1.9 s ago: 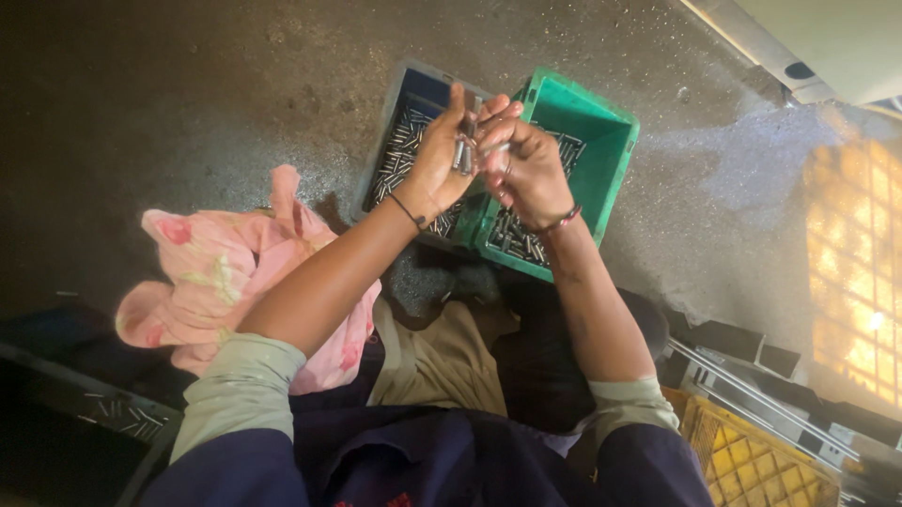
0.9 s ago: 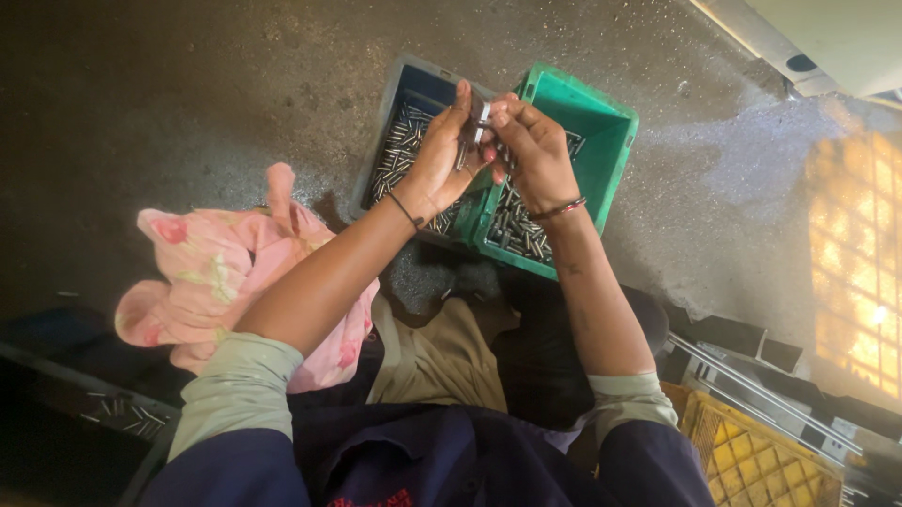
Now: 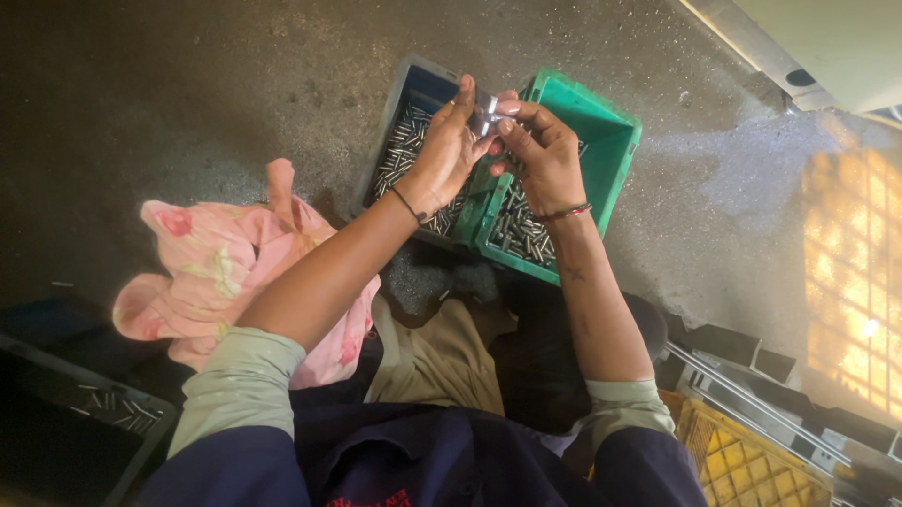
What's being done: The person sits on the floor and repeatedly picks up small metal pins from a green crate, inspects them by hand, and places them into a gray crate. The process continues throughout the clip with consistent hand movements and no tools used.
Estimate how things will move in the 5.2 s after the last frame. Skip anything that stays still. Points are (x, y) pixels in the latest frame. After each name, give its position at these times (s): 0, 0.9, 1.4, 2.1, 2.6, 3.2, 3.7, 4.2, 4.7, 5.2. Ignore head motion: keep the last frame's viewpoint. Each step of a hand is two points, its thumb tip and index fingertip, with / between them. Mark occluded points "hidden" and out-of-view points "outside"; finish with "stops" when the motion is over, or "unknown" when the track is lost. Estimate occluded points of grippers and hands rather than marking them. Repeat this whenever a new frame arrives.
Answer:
small metal gauge block: (483, 113) (459, 86) (468, 91) (470, 96) (472, 95) (472, 94) (468, 81) (476, 96) (499, 114) (499, 117)
handful of metal pins: hidden hidden hidden hidden (534, 166) (551, 166) (493, 126) (472, 140) (485, 156) (485, 160)
left hand: (462, 82)/(504, 101) (433, 70)/(458, 89) (446, 75)/(460, 97) (449, 78)/(462, 102) (451, 77)/(463, 101) (450, 78)/(464, 100) (445, 93)/(469, 91) (457, 94)/(476, 103) (479, 98)/(504, 127) (480, 102)/(505, 125)
right hand: (506, 124)/(500, 112) (534, 152)/(546, 140) (506, 170)/(525, 150) (497, 192)/(516, 161) (519, 160)/(522, 150) (569, 156)/(563, 148) (563, 98)/(523, 100) (565, 77)/(554, 81) (542, 120)/(525, 114) (530, 123)/(519, 110)

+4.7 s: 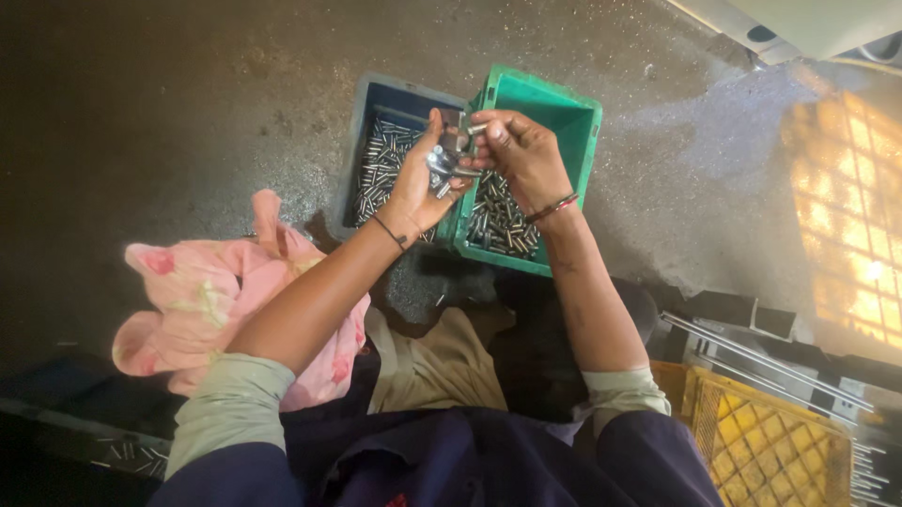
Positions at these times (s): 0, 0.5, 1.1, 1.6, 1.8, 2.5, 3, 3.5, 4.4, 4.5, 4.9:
small metal gauge block: (454, 125) (454, 129) (450, 131) (452, 129) (457, 129) (435, 116) (445, 123) stops
handful of metal pins: (445, 168) (446, 171) (446, 176) (444, 172) (447, 174) (430, 155) (439, 165) stops
left hand: (431, 113)/(460, 138) (433, 116)/(461, 136) (432, 119)/(456, 135) (430, 111)/(460, 133) (434, 113)/(465, 131) (412, 103)/(436, 128) (426, 106)/(459, 139) (429, 107)/(454, 131) (421, 105)/(451, 134) (421, 109)/(449, 128) (426, 111)/(455, 137)
right hand: (493, 127)/(477, 122) (482, 132)/(471, 120) (489, 136)/(475, 125) (479, 135)/(471, 125) (471, 137)/(468, 128) (431, 174)/(446, 158) (475, 137)/(480, 121) (467, 136)/(466, 125) (500, 116)/(481, 129) (463, 145)/(457, 136) (478, 130)/(474, 126)

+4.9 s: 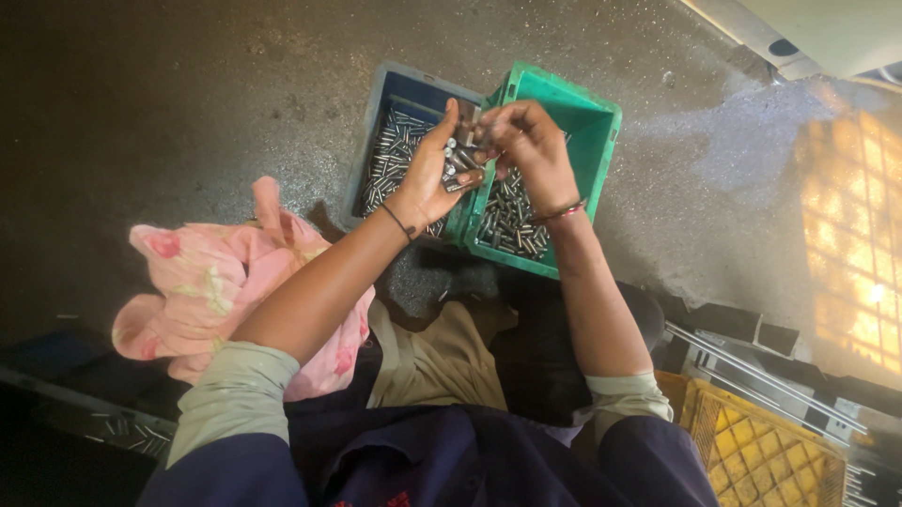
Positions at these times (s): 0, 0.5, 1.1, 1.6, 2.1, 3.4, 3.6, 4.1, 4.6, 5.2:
small metal gauge block: (468, 120) (473, 129) (460, 113) (466, 121) (465, 113) (415, 89) (437, 98) (461, 118) (458, 115) (449, 109)
handful of metal pins: (458, 161) (458, 165) (449, 151) (453, 160) (455, 155) (421, 134) (429, 135) (451, 155) (445, 153) (444, 153)
small metal pin: hidden hidden hidden (484, 125) (496, 141) hidden hidden hidden hidden hidden
left hand: (446, 103)/(474, 131) (456, 100)/(485, 128) (437, 101)/(458, 130) (445, 98)/(477, 132) (443, 91)/(469, 125) (389, 77)/(417, 105) (413, 88)/(435, 112) (443, 88)/(471, 121) (432, 94)/(462, 117) (430, 91)/(455, 120)
right hand: (500, 125)/(496, 120) (490, 136)/(489, 130) (451, 168)/(462, 137) (493, 132)/(493, 118) (514, 113)/(493, 127) (453, 156)/(461, 131) (436, 161)/(444, 143) (481, 127)/(479, 118) (450, 155)/(469, 125) (466, 148)/(466, 127)

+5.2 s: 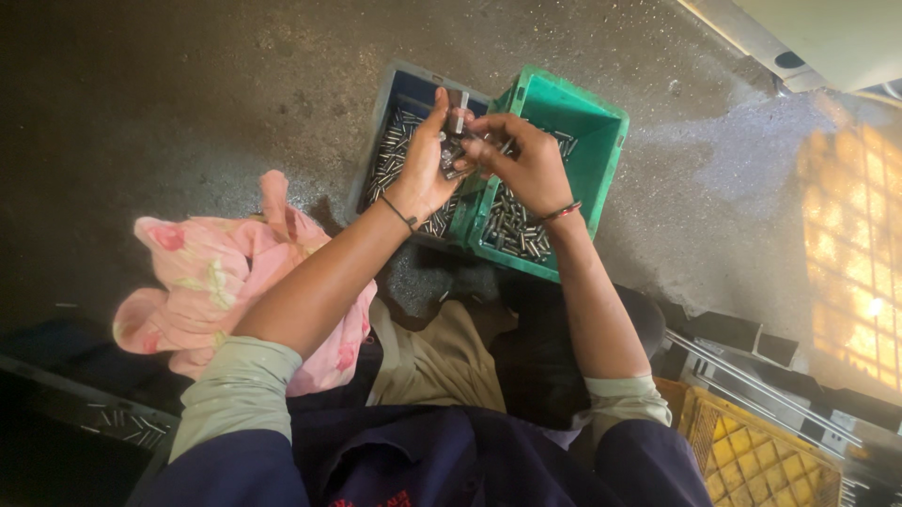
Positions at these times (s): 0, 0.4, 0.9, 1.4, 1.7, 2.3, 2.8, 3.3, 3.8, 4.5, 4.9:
small metal gauge block: (458, 110) (467, 117) (441, 95) (460, 107) (466, 108) (469, 124) (473, 121) (470, 119) (435, 92) (460, 109) (460, 109)
small metal pin: hidden hidden hidden hidden hidden hidden hidden hidden hidden (475, 118) (492, 135)
left hand: (439, 91)/(463, 121) (447, 92)/(470, 121) (415, 83)/(440, 103) (437, 105)/(459, 123) (439, 104)/(459, 123) (448, 95)/(474, 123) (450, 96)/(473, 123) (448, 92)/(468, 120) (411, 75)/(433, 104) (442, 92)/(462, 118) (444, 90)/(464, 123)
right hand: (474, 148)/(475, 128) (498, 128)/(495, 118) (474, 144)/(472, 126) (454, 153)/(450, 133) (459, 149)/(462, 133) (488, 133)/(485, 118) (494, 127)/(482, 120) (490, 134)/(500, 114) (477, 146)/(485, 125) (482, 132)/(482, 119) (506, 120)/(489, 123)

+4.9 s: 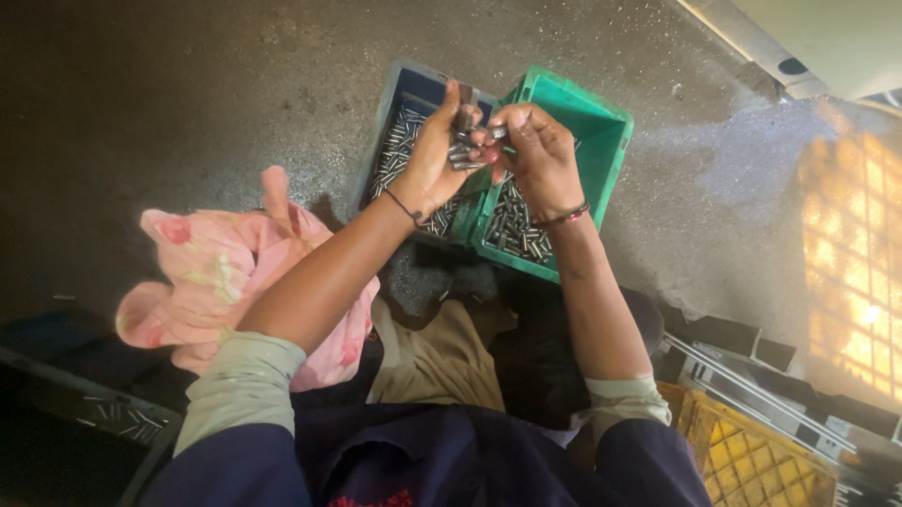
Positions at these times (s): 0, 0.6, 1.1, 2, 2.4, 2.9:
left hand: (450, 86)/(469, 119) (434, 84)/(456, 108) (457, 90)/(497, 116) (439, 86)/(458, 112) (436, 84)/(456, 109) (453, 89)/(483, 114)
right hand: (512, 118)/(495, 121) (476, 150)/(472, 129) (493, 130)/(487, 121) (458, 178)/(464, 162) (484, 146)/(466, 136) (496, 126)/(489, 120)

